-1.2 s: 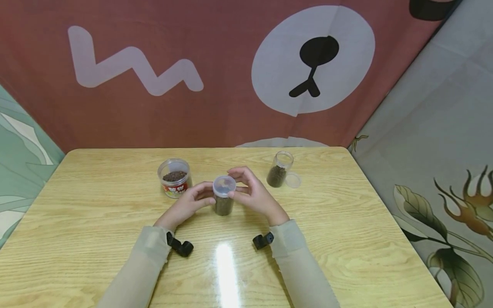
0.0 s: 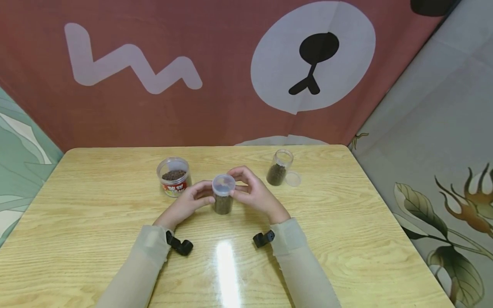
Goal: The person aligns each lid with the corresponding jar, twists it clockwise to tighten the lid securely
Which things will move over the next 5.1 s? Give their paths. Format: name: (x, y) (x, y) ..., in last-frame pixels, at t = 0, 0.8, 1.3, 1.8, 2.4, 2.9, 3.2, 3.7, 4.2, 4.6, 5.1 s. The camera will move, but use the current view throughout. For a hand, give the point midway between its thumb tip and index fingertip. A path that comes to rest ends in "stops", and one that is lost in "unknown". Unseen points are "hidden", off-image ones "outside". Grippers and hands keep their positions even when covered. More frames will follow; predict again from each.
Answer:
clear jar of dark beans: hidden (223, 200) (223, 199) (223, 199) (223, 194) (223, 188) (223, 185) (219, 178) (219, 177) stops
translucent round plastic lid: (223, 183) (224, 183) (224, 183) (224, 183) (224, 178) (224, 173) (224, 169) (220, 163) (220, 161) stops
right hand: (230, 183) (231, 183) (231, 191) (230, 192) (230, 188) (231, 182) (231, 179) (227, 174) stops

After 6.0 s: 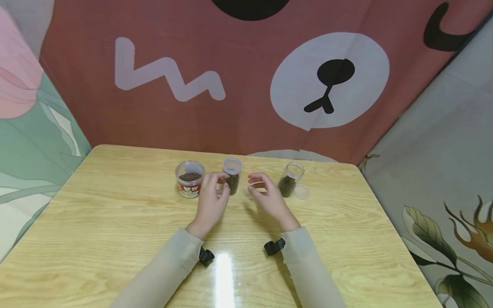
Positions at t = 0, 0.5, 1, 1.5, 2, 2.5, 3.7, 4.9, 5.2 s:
clear jar of dark beans: (290, 181) (290, 181) (290, 181) (290, 181) (290, 181) (289, 179) (291, 182) (283, 190) (279, 194)
translucent round plastic lid: (302, 192) (302, 192) (302, 192) (302, 192) (302, 192) (301, 190) (303, 192) (304, 184) (301, 182)
left hand: (229, 181) (254, 189) (267, 183) (274, 179) (278, 180) (286, 180) (290, 180) (283, 188) (279, 191)
right hand: (251, 182) (278, 178) (310, 170) (305, 178) (301, 187) (302, 187) (302, 189) (302, 183) (302, 179)

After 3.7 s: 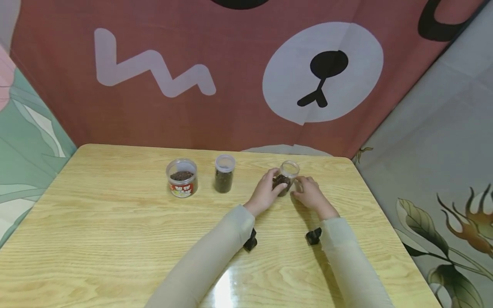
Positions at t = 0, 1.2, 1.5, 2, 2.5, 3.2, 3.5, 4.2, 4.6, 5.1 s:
clear jar of dark beans: (285, 180) (277, 188) (273, 193) (268, 200) (258, 205) (248, 212) (247, 212) stops
translucent round plastic lid: (297, 187) (298, 180) (296, 178) (292, 174) (286, 170) (280, 176) (276, 175) (264, 181) (255, 190) (248, 196)
left hand: (285, 176) (277, 184) (274, 188) (266, 196) (258, 201) (247, 207) (245, 208) (240, 207) stops
right hand: (297, 184) (296, 178) (297, 175) (294, 171) (286, 167) (283, 175) (279, 176) (267, 187) (259, 197) (253, 204)

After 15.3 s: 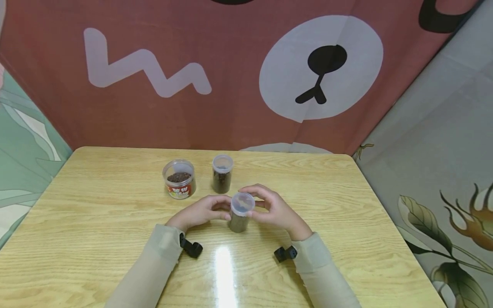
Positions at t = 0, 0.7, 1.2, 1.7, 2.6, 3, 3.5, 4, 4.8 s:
clear jar of dark beans: (240, 217) (239, 217) (240, 217) (239, 216) (246, 207) (250, 201) (252, 195) (255, 189) (259, 182)
translucent round plastic lid: (243, 203) (243, 202) (243, 202) (243, 203) (250, 193) (254, 187) (256, 182) (259, 176) (263, 169)
left hand: (237, 211) (237, 212) (237, 211) (237, 211) (241, 203) (244, 196) (246, 191) (249, 187) (254, 180)

